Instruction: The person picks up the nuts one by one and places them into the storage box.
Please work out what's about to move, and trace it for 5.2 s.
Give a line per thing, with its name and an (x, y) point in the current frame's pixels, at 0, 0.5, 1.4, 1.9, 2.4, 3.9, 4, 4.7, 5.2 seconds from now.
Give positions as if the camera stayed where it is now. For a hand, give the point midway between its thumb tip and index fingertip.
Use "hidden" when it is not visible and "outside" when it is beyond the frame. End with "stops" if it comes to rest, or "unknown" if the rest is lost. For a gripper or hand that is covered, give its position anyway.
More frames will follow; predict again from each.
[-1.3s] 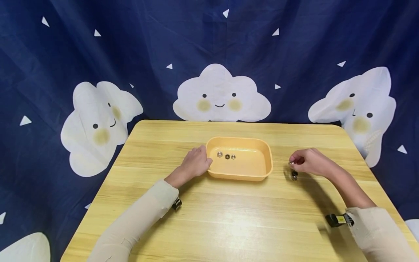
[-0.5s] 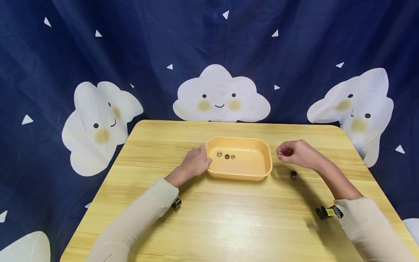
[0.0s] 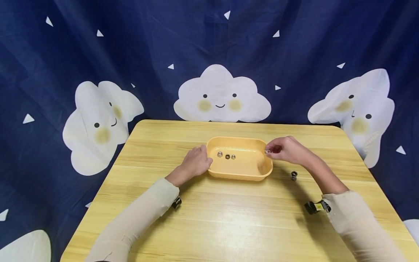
silver metal nut: (268, 151) (259, 151) (248, 150) (243, 152) (241, 155) (240, 161) stops
right hand: (267, 154) (259, 153) (247, 153) (243, 155) (240, 157) (237, 164) (237, 164) (239, 164) (243, 161)

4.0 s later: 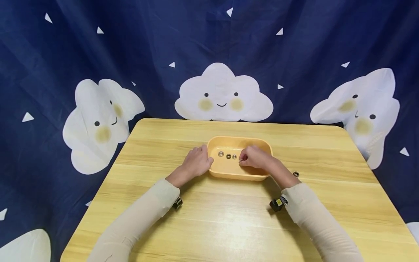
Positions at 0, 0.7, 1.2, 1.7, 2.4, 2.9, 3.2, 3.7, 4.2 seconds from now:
right hand: (239, 164) (240, 164) (244, 162) (252, 158) (268, 159) (275, 163) (280, 164) (286, 167) (290, 169)

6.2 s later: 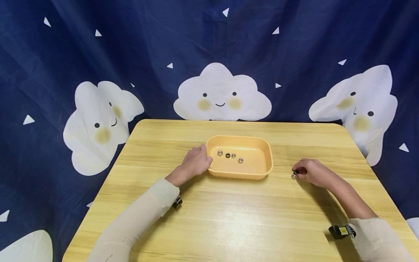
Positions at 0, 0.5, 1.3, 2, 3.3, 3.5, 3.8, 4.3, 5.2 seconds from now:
black metal nut: (297, 172) (297, 171) (294, 166) (289, 162) (283, 156) (280, 155) (276, 154) (274, 153) (264, 152)
right hand: (294, 175) (295, 175) (292, 168) (288, 163) (281, 156) (280, 156) (276, 155) (272, 154) (264, 154)

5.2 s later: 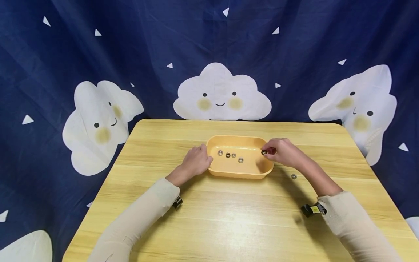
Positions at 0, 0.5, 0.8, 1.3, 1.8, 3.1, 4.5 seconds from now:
black metal nut: (264, 152) (259, 152) (256, 153) (251, 154) (248, 156) (246, 160) (246, 161)
right hand: (264, 153) (258, 154) (255, 155) (250, 156) (246, 158) (245, 162) (249, 162)

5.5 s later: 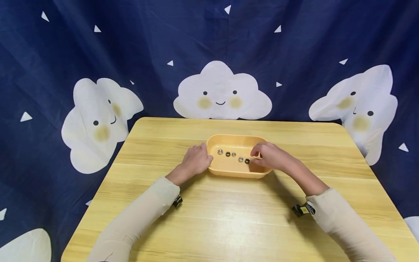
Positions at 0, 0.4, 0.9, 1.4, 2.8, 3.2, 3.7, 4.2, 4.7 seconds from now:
right hand: (252, 159) (259, 159) (267, 158) (275, 161) (285, 169) (287, 172) (287, 174) stops

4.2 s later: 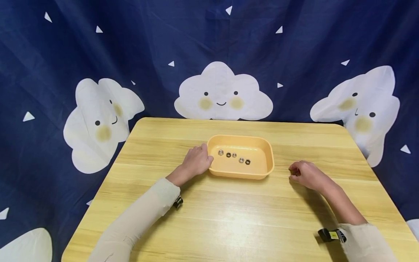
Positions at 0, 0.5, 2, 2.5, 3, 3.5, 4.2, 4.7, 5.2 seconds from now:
silver metal nut: hidden hidden (292, 175) (290, 175) (290, 174) (290, 170) (288, 166) (286, 163) (282, 159)
right hand: (290, 175) (290, 176) (291, 179) (289, 178) (288, 177) (288, 172) (286, 167) (285, 166) (280, 162)

